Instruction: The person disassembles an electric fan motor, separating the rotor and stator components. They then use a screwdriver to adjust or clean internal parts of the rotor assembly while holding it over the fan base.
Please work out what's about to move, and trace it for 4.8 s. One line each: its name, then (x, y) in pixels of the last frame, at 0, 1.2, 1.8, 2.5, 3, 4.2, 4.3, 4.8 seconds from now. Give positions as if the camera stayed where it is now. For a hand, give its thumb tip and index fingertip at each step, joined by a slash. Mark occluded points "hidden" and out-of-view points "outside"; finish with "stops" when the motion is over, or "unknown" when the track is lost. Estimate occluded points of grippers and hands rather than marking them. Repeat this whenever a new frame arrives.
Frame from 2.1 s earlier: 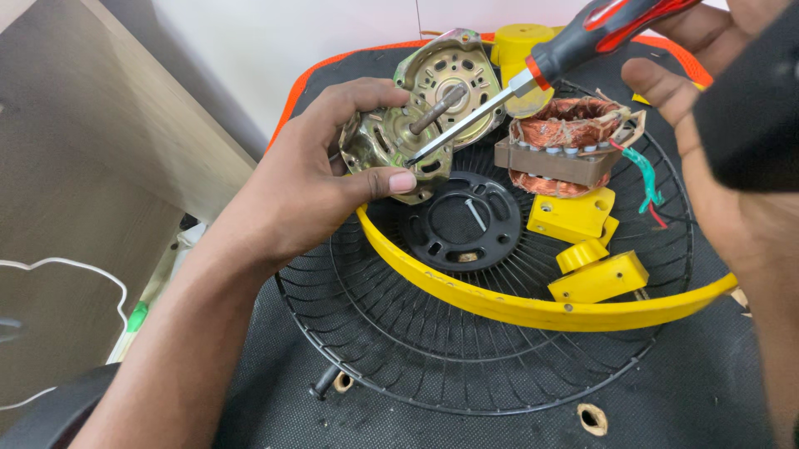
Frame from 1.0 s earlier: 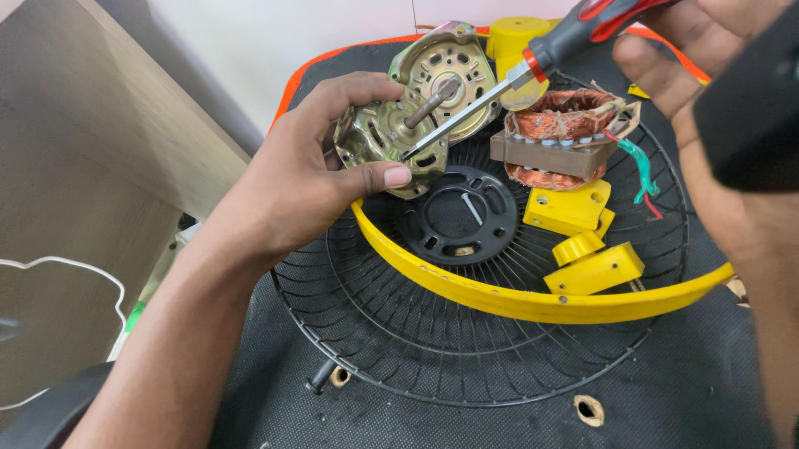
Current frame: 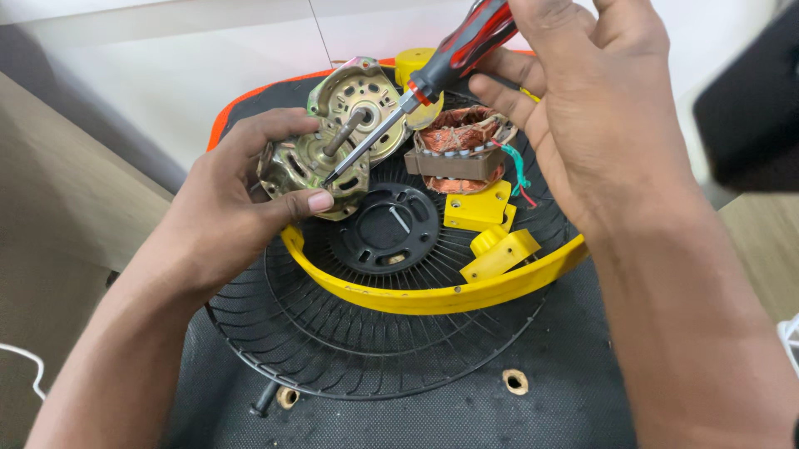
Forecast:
red and black screwdriver: (432, 77) (451, 96) (451, 96) (447, 90) (445, 88) (448, 96) stops
right hand: outside (528, 39)/(543, 3) (536, 46)/(527, 33) (526, 45)/(526, 43) (542, 50)/(527, 41) (542, 46)/(527, 47) (540, 51)/(528, 45) (533, 55)/(521, 37)

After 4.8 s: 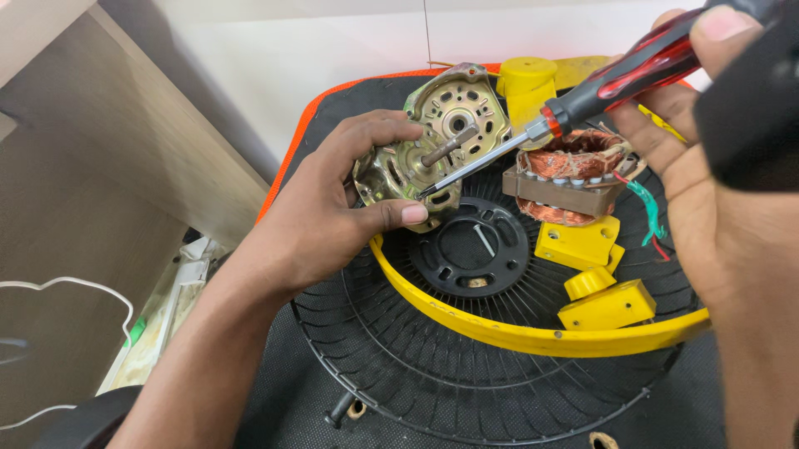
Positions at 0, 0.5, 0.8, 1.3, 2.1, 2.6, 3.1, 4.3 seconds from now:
right hand: (709, 74)/(691, 50) (700, 78)/(684, 61) (726, 89)/(695, 62) (724, 97)/(702, 74) (714, 57)/(716, 39) (728, 73)/(713, 60) (727, 90)/(704, 74) (721, 77)/(700, 64)

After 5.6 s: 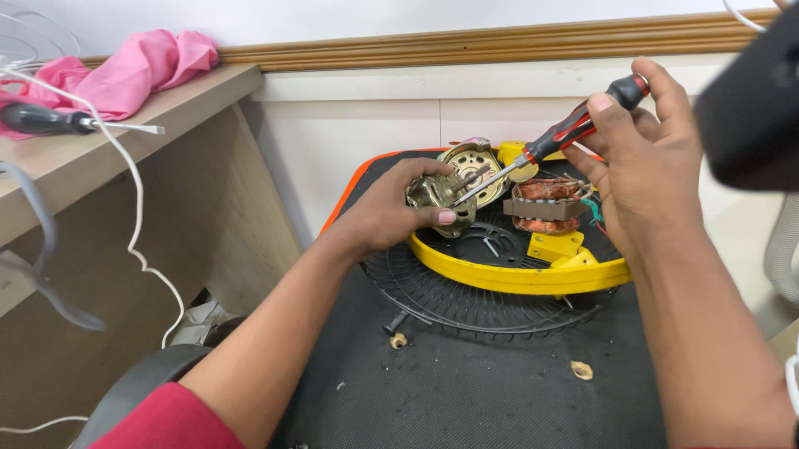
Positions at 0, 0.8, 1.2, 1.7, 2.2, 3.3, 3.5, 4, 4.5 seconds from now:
red and black screwdriver: (544, 145) (551, 148) (548, 151) (538, 160) (531, 167) (542, 162) (541, 157) (539, 164) (545, 157)
left hand: (455, 223)/(452, 175) (462, 218)/(459, 172) (461, 210)/(453, 172) (456, 217)/(449, 172) (460, 219)/(449, 161) (462, 219)/(443, 159) stops
right hand: (602, 113)/(640, 69) (605, 113)/(642, 72) (606, 124)/(637, 85) unknown

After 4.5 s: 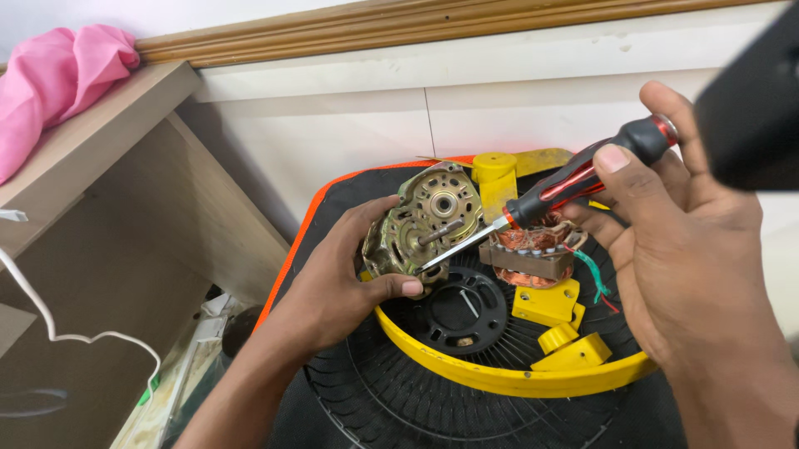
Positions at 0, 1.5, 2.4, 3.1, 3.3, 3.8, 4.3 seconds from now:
metal motor cover with rotor shaft: (406, 248) (400, 253) (398, 253) (398, 253) (396, 254) (393, 256) (389, 264)
right hand: (614, 162)/(641, 100) (609, 176)/(625, 131) (621, 164)/(620, 162) (617, 165)/(600, 169) (618, 169)/(600, 169) (600, 168)/(631, 115) (610, 173)/(638, 117)

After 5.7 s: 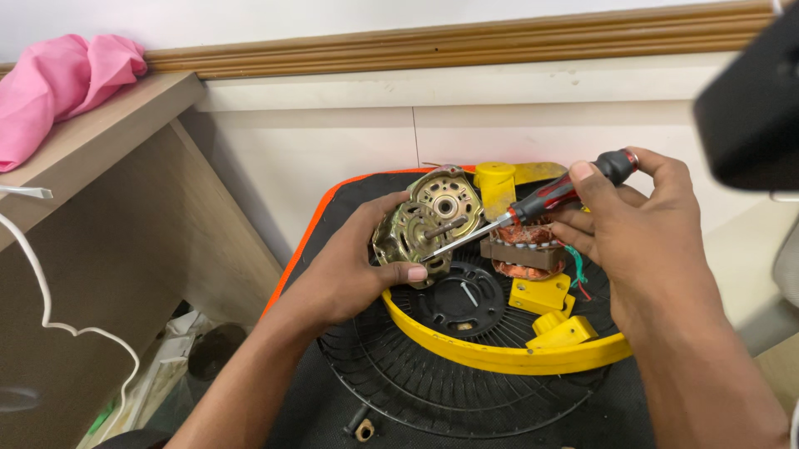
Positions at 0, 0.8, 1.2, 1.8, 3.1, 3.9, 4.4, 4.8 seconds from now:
right hand: (583, 171)/(626, 161) (587, 164)/(628, 122) (594, 165)/(622, 118) (594, 167)/(615, 132) (592, 165)/(619, 125) (592, 170)/(618, 122) (595, 172)/(619, 121) (603, 164)/(623, 116)

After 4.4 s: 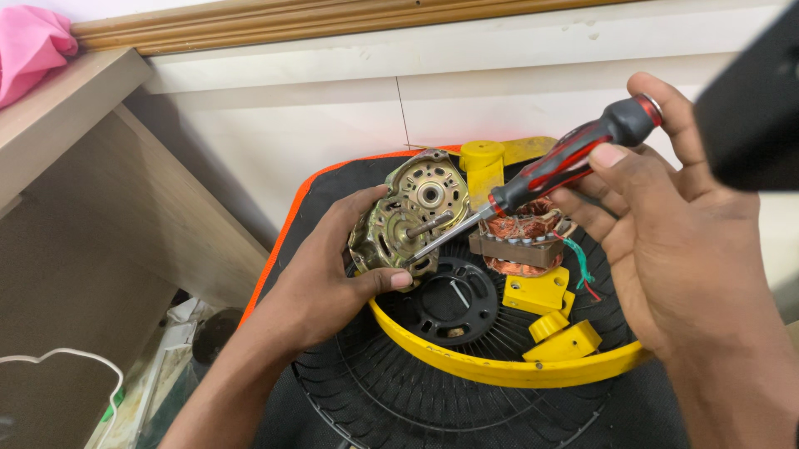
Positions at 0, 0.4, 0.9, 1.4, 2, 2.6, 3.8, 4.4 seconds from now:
red and black screwdriver: (519, 190) (518, 190) (512, 194) (518, 190) (516, 188) (516, 189) (527, 190) (515, 174)
right hand: (607, 156)/(637, 87) (619, 147)/(642, 81) (607, 139)/(643, 84) (612, 156)/(645, 80) (605, 156)/(649, 76) (605, 155)/(638, 82) (617, 144)/(643, 78) (601, 126)/(635, 62)

